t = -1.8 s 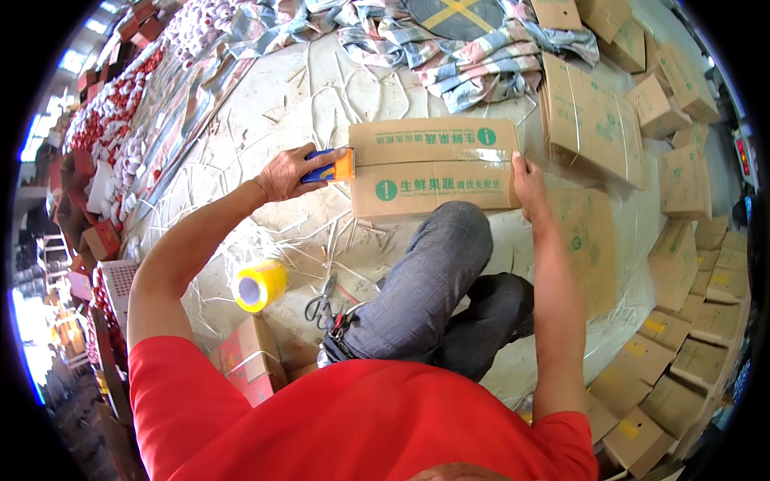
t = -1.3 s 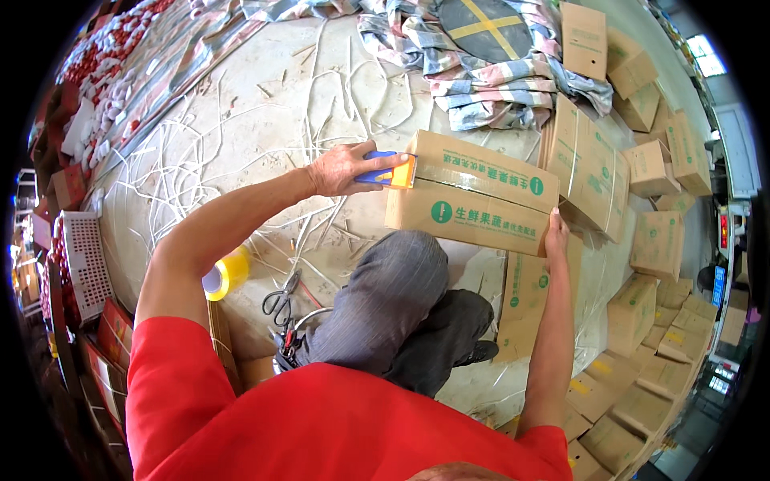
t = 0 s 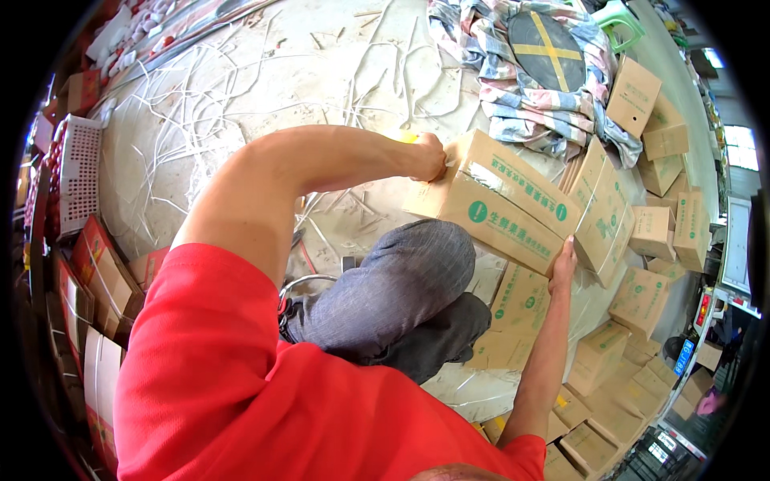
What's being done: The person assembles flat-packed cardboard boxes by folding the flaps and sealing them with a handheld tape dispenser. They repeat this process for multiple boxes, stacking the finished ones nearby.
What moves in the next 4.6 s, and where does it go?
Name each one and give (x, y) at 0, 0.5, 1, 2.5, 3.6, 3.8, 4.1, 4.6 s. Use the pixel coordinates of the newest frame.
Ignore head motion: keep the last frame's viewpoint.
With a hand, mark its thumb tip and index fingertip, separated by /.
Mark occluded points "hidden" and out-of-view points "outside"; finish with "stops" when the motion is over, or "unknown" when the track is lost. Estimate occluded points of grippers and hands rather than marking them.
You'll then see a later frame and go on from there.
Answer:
brown cardboard box with green print: (499, 202) (495, 213) (492, 207) (596, 278) (568, 249) (568, 245) (565, 240) (561, 233)
blue and orange tape dispenser with yellow tape: (415, 142) (363, 195) (343, 206) hidden (336, 205) stops
left hand: (419, 171)/(421, 170) (374, 206)/(389, 186) (353, 226)/(361, 196) (555, 271)/(597, 219) (513, 310)/(543, 286) (509, 308)/(538, 284) (503, 303)/(531, 280) (494, 299)/(521, 278)
right hand: (572, 235)/(562, 237) (571, 242)/(560, 243) (572, 235)/(560, 235) (509, 295)/(504, 295) (424, 331)/(442, 323) stops

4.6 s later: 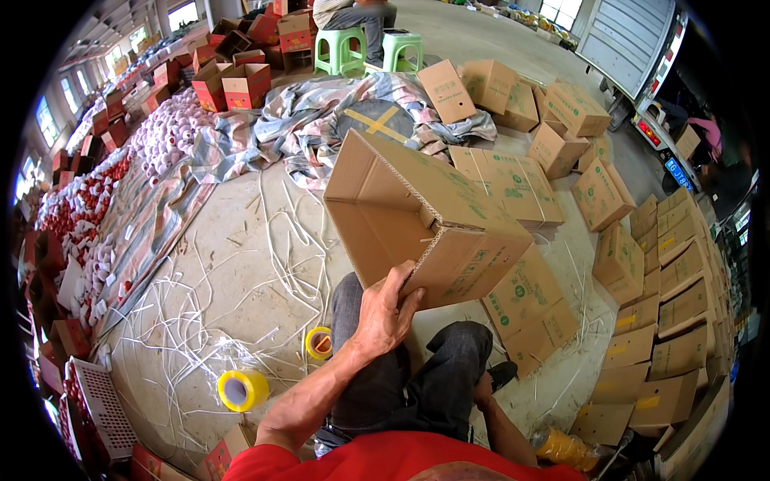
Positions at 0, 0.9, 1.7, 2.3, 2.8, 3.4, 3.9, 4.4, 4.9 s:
brown cardboard box with green print: (423, 224) (613, 160) (655, 174) hidden hidden hidden hidden hidden hidden
brown cardboard box with green print: (529, 311) (529, 311) (529, 311) (529, 311) (531, 299) (522, 284) (486, 302) (459, 297) (455, 295)
white plastic packing strap: hidden hidden hidden hidden (508, 347) (522, 299) (491, 303) (487, 295) (487, 294)
left hand: (419, 292)/(414, 265) (592, 248)/(611, 214) (484, 331)/(510, 304) (487, 354)/(509, 337) (493, 356)/(514, 334) (482, 306)/(496, 274) (439, 251)/(435, 247) (445, 252)/(442, 247) (428, 230)/(415, 198)
right hand: (455, 382)/(467, 367) (451, 393)/(470, 372) (458, 392)/(474, 373) (520, 369)/(525, 375) (543, 358)/(538, 362) (586, 330)/(587, 316) (551, 332)/(540, 327) (544, 337)/(525, 342) (526, 325)/(530, 331)

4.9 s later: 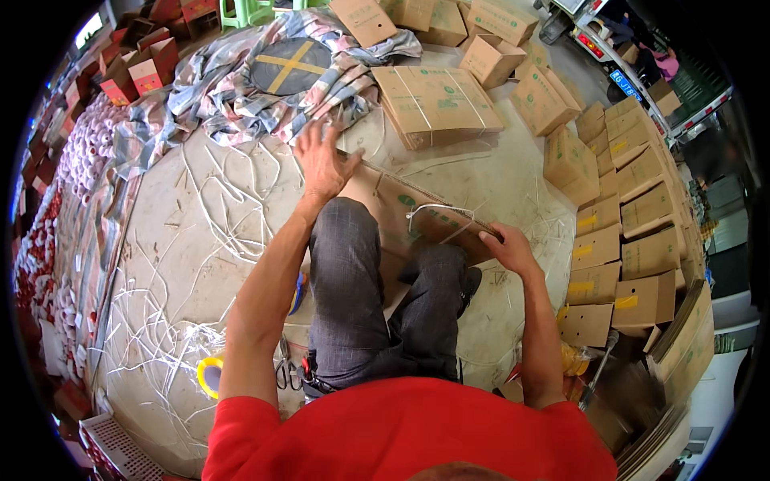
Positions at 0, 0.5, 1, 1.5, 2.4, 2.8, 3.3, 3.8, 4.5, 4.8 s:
brown cardboard box with green print: (403, 216) (405, 219) (404, 216) (413, 216) (406, 210) (417, 171) (379, 181) (379, 182) (376, 171) (369, 174)
white plastic packing strap: (436, 208) (442, 216) (494, 193) (556, 326) hidden hidden hidden hidden hidden hidden
left hand: (358, 153)/(338, 124) (351, 151)/(306, 139) (355, 145)/(302, 134) (358, 146)/(309, 135) (341, 161)/(304, 148) (329, 140)/(322, 122) (337, 164)/(331, 141) (358, 191)/(346, 178) (338, 153)/(322, 132) (308, 130)/(297, 119)
right hand: (485, 234)/(490, 240) (480, 225)/(473, 221) (505, 210)/(499, 223) (586, 312)/(591, 314) (482, 229)/(488, 233) (496, 170)/(498, 178) (420, 165)/(429, 170) (427, 170)/(423, 173) (430, 186)/(427, 185) (429, 184)/(426, 183)

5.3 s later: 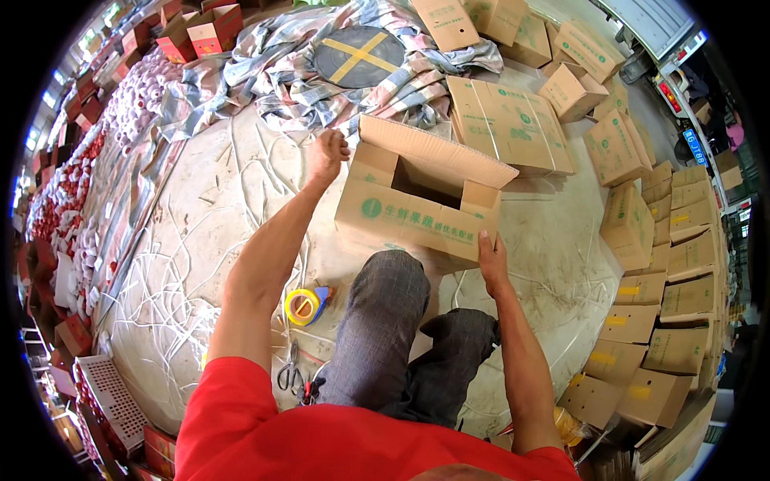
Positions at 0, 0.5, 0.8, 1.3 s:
brown cardboard box with green print: (423, 196) (414, 196) (417, 205) (408, 210)
left hand: (340, 138)/(346, 139) (440, 146)/(442, 121) (447, 171)/(448, 162) (421, 214)/(434, 190)

